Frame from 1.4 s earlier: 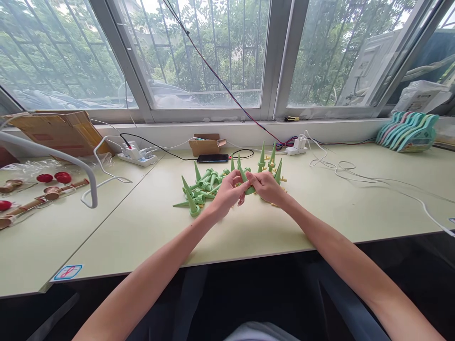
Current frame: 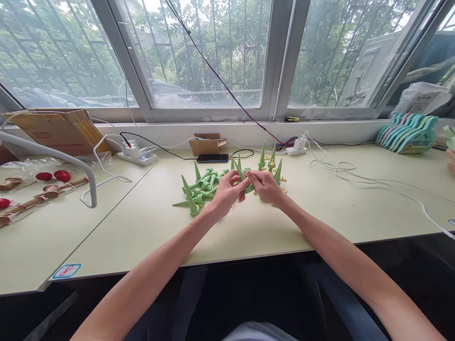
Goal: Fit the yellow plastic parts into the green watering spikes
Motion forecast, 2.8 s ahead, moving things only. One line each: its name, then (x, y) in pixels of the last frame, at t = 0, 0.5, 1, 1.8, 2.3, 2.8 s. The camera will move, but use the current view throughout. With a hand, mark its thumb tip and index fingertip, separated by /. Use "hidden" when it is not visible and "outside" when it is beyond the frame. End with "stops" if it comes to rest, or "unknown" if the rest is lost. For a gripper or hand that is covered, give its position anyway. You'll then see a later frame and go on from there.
left hand: (254, 178)/(247, 179) (253, 179)/(248, 179) (250, 173)/(248, 178) (246, 169)/(247, 177) (248, 173)/(243, 180) (249, 174)/(245, 183)

